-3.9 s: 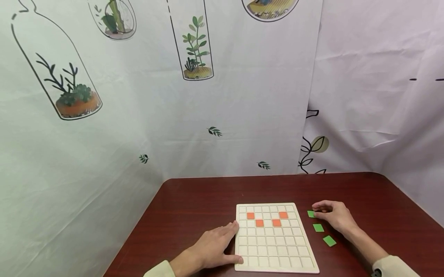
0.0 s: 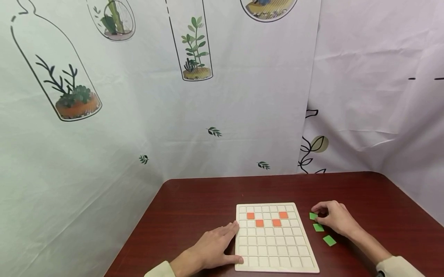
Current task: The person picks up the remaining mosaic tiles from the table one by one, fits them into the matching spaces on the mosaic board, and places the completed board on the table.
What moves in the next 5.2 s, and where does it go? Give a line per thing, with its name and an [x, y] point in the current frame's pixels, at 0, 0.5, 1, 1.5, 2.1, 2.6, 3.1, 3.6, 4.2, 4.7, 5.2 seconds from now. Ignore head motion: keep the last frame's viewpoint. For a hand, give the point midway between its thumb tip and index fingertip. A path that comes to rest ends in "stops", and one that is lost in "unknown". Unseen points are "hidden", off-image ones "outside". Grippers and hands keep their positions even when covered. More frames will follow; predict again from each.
green square mosaic tile: [314, 216] [314, 214] [315, 213] [314, 208] [305, 204] [296, 204] [288, 207] [281, 210] [273, 223] [270, 228] [270, 230]
right hand: [313, 218] [313, 217] [315, 216] [314, 211] [304, 207] [295, 208] [287, 210] [279, 215] [271, 226] [268, 233] [267, 235]

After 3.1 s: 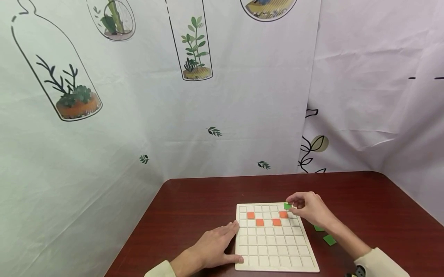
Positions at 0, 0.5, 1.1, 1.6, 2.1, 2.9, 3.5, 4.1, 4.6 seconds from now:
green square mosaic tile: [288, 206] [281, 210] [273, 222] [271, 228] stops
right hand: [287, 210] [279, 214] [271, 226] [268, 232] [267, 234] [266, 235] [268, 231] [277, 213] [290, 206]

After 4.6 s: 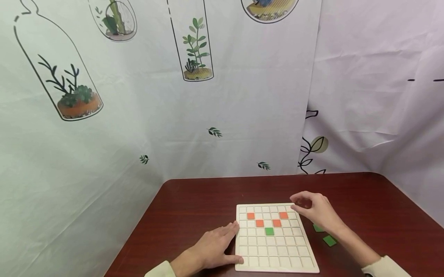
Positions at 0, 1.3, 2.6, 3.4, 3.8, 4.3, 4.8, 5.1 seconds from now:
green square mosaic tile: [318, 229] [318, 229] [318, 228] [318, 228] [318, 229] [320, 226] [321, 223] [321, 220]
right hand: [290, 207] [315, 218] [318, 231] [318, 231] [319, 231] [320, 229] [321, 226] [321, 223]

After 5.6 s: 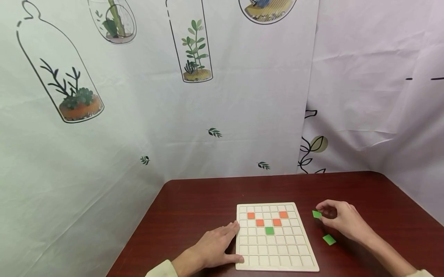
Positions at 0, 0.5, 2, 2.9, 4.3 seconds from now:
green square mosaic tile: [317, 215] [307, 213] [277, 228] [271, 238] [271, 240]
right hand: [317, 218] [307, 217] [275, 232] [270, 242] [271, 237]

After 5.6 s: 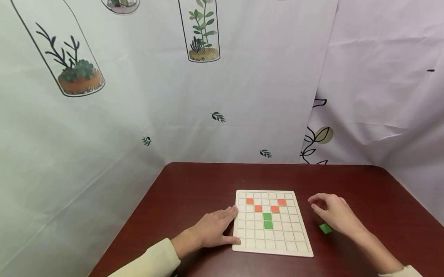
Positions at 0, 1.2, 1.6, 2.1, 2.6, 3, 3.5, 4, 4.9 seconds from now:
right hand: [310, 207] [322, 226] [321, 227] [323, 225] [323, 226] [322, 227] [323, 229] [322, 229] [322, 225]

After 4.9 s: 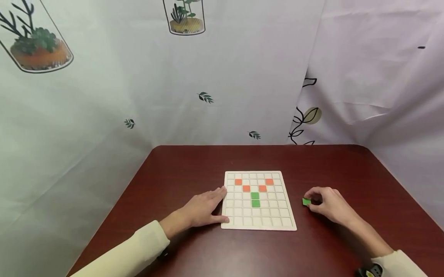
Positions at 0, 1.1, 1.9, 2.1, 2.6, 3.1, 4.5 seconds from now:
green square mosaic tile: [307, 202] [302, 197] [293, 196] [290, 194] [282, 195] [272, 198] [259, 209]
right hand: [306, 205] [301, 199] [292, 197] [288, 197] [281, 197] [271, 200] [256, 211]

